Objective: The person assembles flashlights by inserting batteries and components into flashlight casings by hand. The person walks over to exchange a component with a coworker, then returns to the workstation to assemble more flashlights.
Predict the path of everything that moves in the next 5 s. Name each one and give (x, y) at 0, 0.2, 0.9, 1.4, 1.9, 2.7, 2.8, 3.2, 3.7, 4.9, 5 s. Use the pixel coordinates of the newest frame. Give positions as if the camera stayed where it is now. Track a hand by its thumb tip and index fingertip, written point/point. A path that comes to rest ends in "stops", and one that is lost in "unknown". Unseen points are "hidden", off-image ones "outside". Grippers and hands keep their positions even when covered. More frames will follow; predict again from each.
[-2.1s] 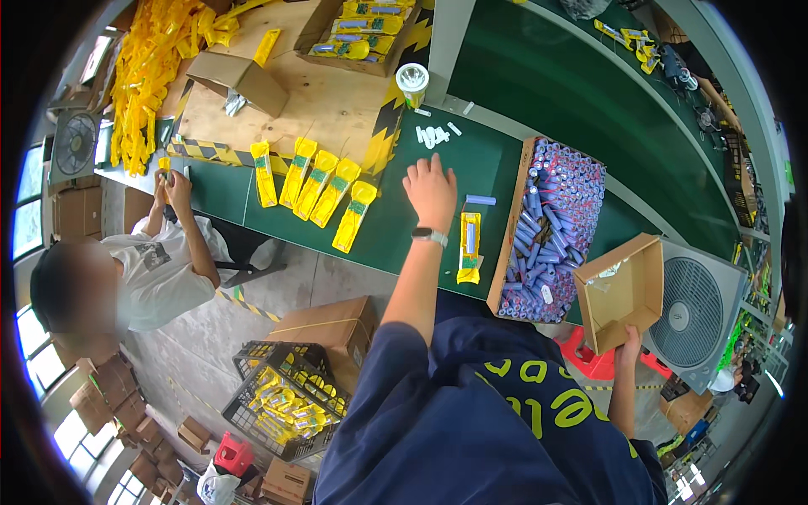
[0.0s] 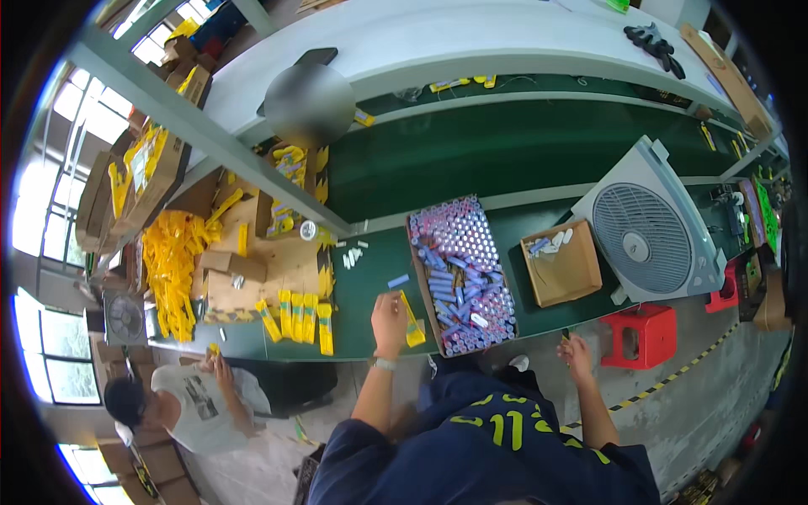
left hand: (399, 300)/(399, 295) (385, 284)/(383, 282) (373, 213)/(368, 212) (374, 204)/(370, 205) (612, 332)/(613, 322) (691, 476)/(691, 475) (696, 480)/(697, 480) (697, 443)/(694, 440) (720, 439)/(719, 436) unknown
right hand: (577, 334)/(572, 333) (573, 400)/(569, 400) (562, 404)/(555, 404) (552, 427)/(546, 427) (587, 437)/(583, 434) (681, 479)/(678, 475) (688, 482)/(687, 477) (693, 490)/(693, 487) unknown

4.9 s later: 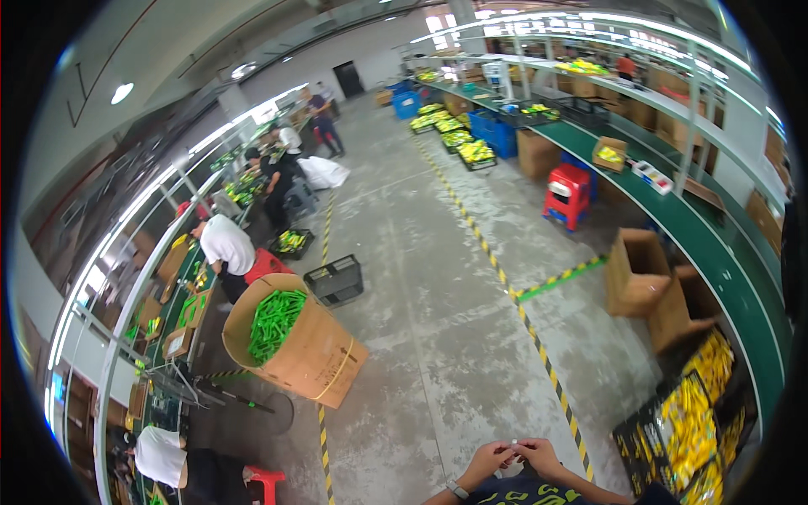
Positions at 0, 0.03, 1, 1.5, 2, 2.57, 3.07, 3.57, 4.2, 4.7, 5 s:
small white component: (514, 443) (516, 429) (382, 147) (346, 137) (330, 133) (328, 130) (323, 126) (325, 119) (325, 121) hidden hidden
left hand: (510, 448)/(511, 451) (510, 433)/(511, 438) (388, 206)/(388, 209) (345, 138)/(344, 138) (328, 133)/(328, 133) (324, 128)/(324, 127) (321, 128)/(321, 129) (329, 154)/(330, 155) (338, 150)/(338, 151) (333, 153)/(334, 154) (345, 145)/(347, 146)
right hand: (516, 448)/(513, 447) (517, 434)/(514, 433) (386, 149)/(384, 151) (349, 137)/(349, 138) (332, 132)/(332, 133) (329, 128)/(328, 129) (324, 124)/(324, 125) (326, 118)/(326, 119) (330, 117)/(330, 119) (343, 132)/(343, 134) (347, 140)/(346, 142)

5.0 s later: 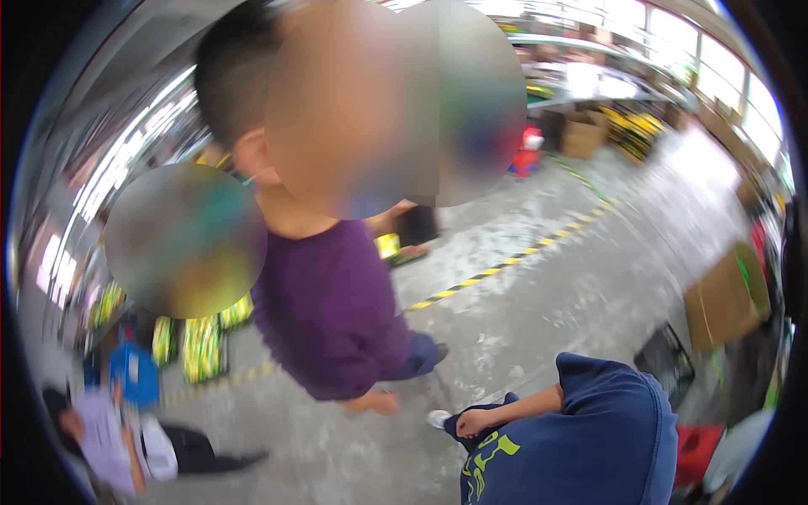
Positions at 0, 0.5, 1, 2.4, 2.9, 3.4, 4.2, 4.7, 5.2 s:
left hand: (419, 469)/(416, 464) (540, 358)/(534, 358) (603, 273)/(596, 281) (692, 189)/(688, 192) (707, 180)/(706, 182) (724, 179)/(722, 180) (737, 179)/(737, 180) (747, 181)/(746, 182) (749, 182)/(748, 183)
right hand: (458, 435)/(463, 439) (620, 350)/(615, 354) (676, 336)/(675, 337) (726, 225)/(725, 225) (740, 211)/(739, 210) (743, 222)/(742, 222) (758, 208)/(757, 207) (760, 216)/(759, 216) (771, 190)/(770, 190)

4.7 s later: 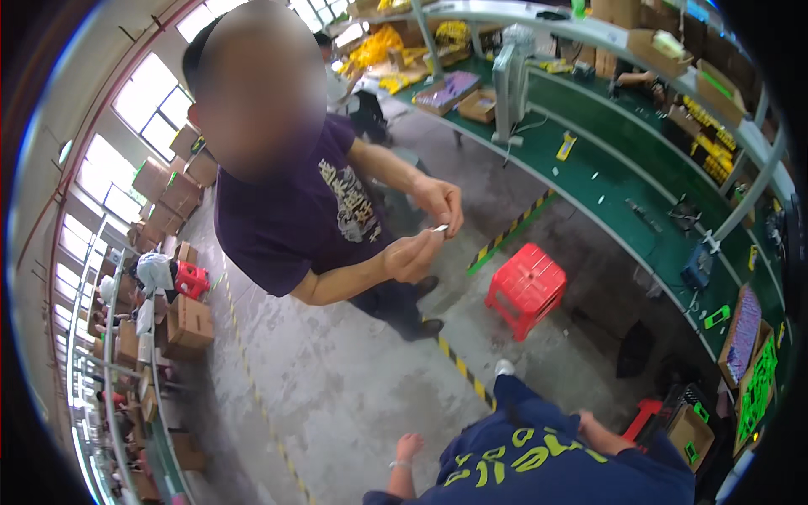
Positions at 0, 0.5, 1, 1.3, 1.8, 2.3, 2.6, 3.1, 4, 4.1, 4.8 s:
left hand: (419, 434)/(420, 434) (406, 384)/(409, 388) (385, 355)/(390, 359) (389, 346)/(393, 350) (388, 279)/(391, 284) (389, 264)/(392, 269) (382, 267)/(387, 272) (367, 279)/(372, 282) (376, 234)/(379, 239) (374, 230)/(377, 235) (340, 223)/(343, 227)
right hand: (571, 414)/(569, 415) (514, 260)/(504, 264) (534, 357)/(532, 361) (523, 344)/(521, 348) (523, 260)/(523, 264) (493, 240)/(495, 243) (467, 221)/(469, 224) (423, 96)/(431, 87) (469, 181)/(472, 184) (472, 194)/(476, 199) (422, 170)/(427, 175)

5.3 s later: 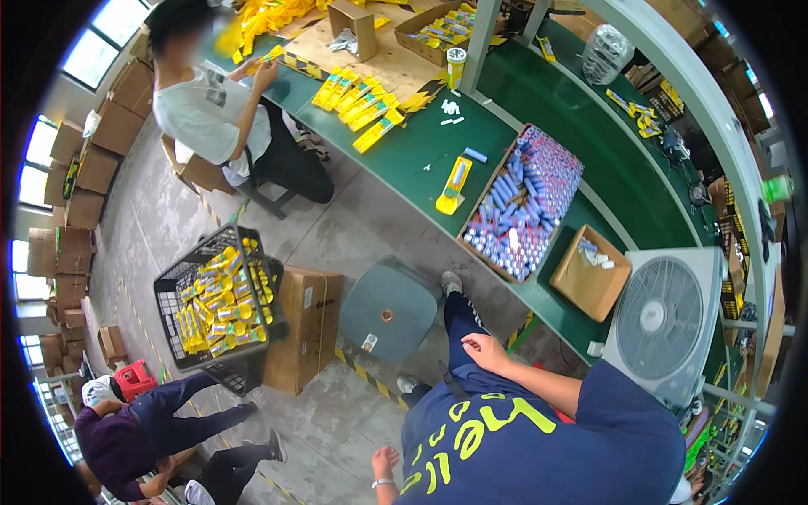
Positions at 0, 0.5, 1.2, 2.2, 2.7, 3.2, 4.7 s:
yellow flashlight casing with battery: (454, 184) (454, 184) (454, 184) (454, 184) (454, 184) (454, 184) (433, 182)
left hand: (385, 444)/(389, 444) (412, 421)/(416, 422) (420, 424)/(424, 424) (416, 420)/(419, 418) (413, 400)/(416, 401) (406, 394)/(409, 393) (442, 174)/(436, 173)
right hand: (466, 346)/(464, 339) (480, 134)/(477, 132) (451, 117)/(457, 117) (450, 114)/(452, 115) (487, 127)/(489, 122) (472, 204)/(462, 201) (525, 204)/(520, 199)

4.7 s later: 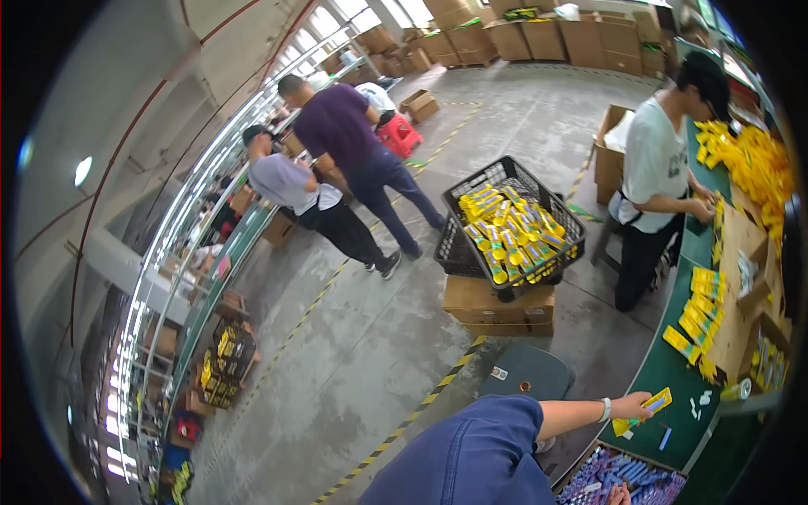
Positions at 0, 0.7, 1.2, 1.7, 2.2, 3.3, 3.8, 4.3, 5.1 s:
small white component: hidden (470, 345) (379, 342) (373, 343) (370, 354) hidden hidden hidden hidden
yellow flashlight casing with battery: (644, 410) (428, 350) (382, 362) (378, 359) (374, 364) (368, 369) (388, 378) (444, 391) (619, 461)
left hand: (650, 416)/(650, 410) (433, 363)/(441, 350) (388, 374)/(394, 363) (385, 373)/(389, 361) (379, 378)/(384, 363) (384, 386)/(386, 368) (391, 385)/(403, 381) (426, 395)/(447, 389) (577, 397)/(586, 389)
right hand: (622, 492)/(627, 486) (476, 350)/(479, 339) (385, 348)/(387, 344) (379, 344)/(384, 343) (376, 359)/(378, 357) (380, 358)/(385, 352) (402, 358)/(406, 351) (474, 381)/(478, 370) (619, 489)/(621, 479)

